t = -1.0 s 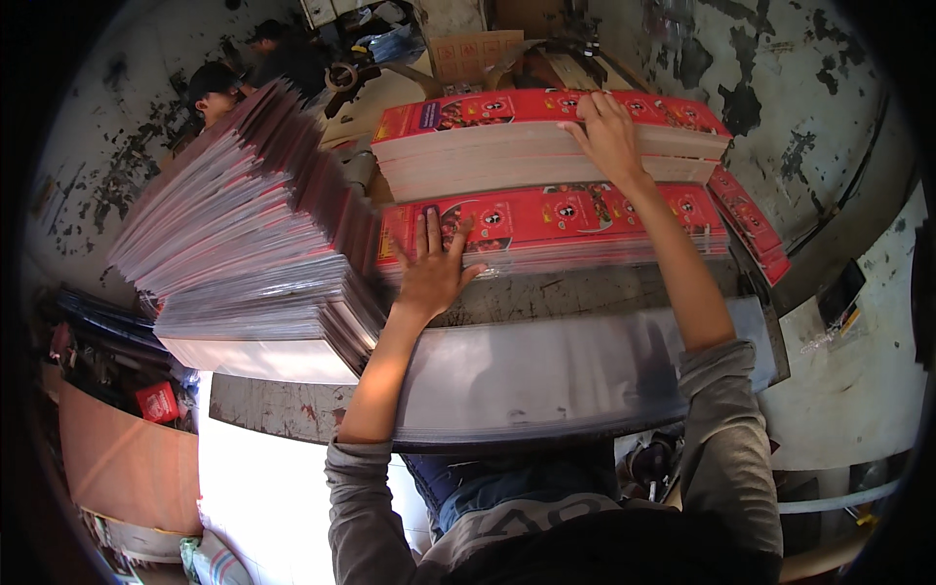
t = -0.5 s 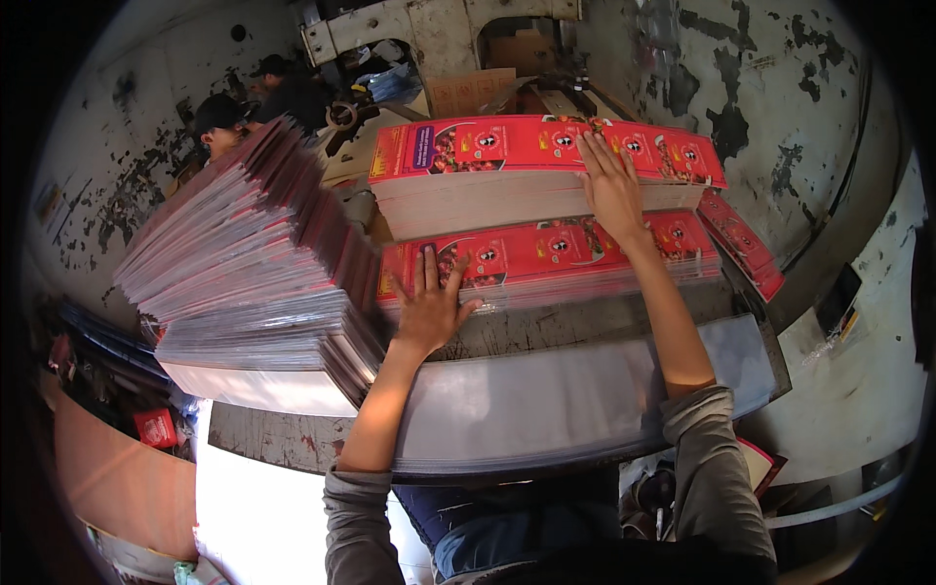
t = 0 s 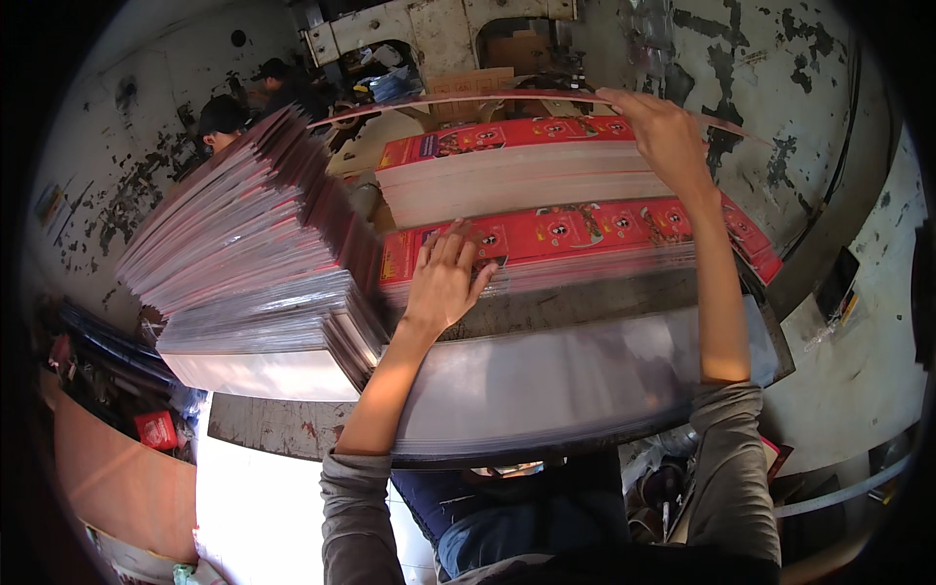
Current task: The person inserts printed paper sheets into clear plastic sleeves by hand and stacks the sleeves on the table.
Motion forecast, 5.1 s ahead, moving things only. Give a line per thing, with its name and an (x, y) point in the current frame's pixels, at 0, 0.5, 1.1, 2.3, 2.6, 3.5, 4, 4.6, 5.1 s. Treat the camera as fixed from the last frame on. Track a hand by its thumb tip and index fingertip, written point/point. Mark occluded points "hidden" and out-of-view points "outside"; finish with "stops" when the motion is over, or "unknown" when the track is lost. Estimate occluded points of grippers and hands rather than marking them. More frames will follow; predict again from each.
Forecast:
red printed paper sheet: (541, 97) (603, 381) (589, 379) (529, 214) (330, 231) (411, 287) (568, 316) (563, 319) (561, 325)
clear plastic sleeve: (570, 380) hidden hidden (574, 391) (577, 391) (562, 395) (569, 393) (550, 401) (548, 401)
left hand: (486, 268)/(469, 239) (351, 339)/(384, 297) (453, 403)/(437, 358) (413, 382)/(420, 370) (414, 381)/(420, 367) (398, 364)/(385, 364) (395, 361)/(382, 358) (385, 365)/(374, 348) (380, 364)/(374, 354)
right hand: (634, 123)/(607, 98) (666, 442)/(666, 385) (596, 435)/(604, 355) (592, 226)/(633, 187) (279, 192)/(327, 132) (398, 269)/(430, 226) (614, 312)/(630, 271) stops

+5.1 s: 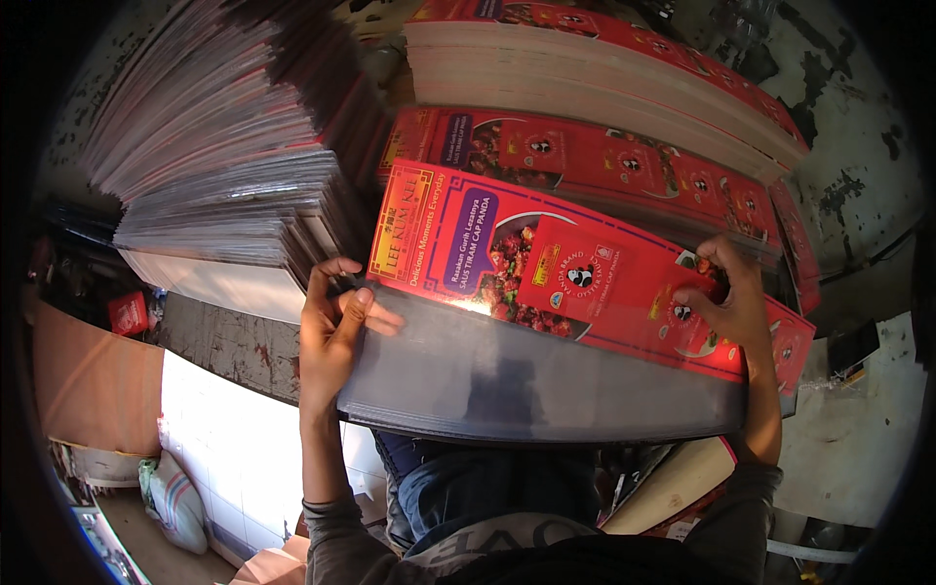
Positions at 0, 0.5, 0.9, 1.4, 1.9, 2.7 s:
red printed paper sheet: (608, 285) (613, 288) (611, 285) (612, 289) (615, 275) (621, 251)
clear plastic sleeve: (562, 366) (559, 367) (554, 366) (555, 367) (557, 366) (568, 348)
left hand: (364, 287)/(359, 268) (374, 297)/(370, 268) (378, 296)/(383, 280) (376, 301)/(385, 287) (382, 277)/(386, 262) (440, 245)/(459, 239)
right hand: (674, 296)/(703, 259) (682, 302)/(704, 260) (688, 309)/(694, 243) (692, 310)/(704, 247) (658, 283)/(678, 245) (606, 239)/(639, 203)

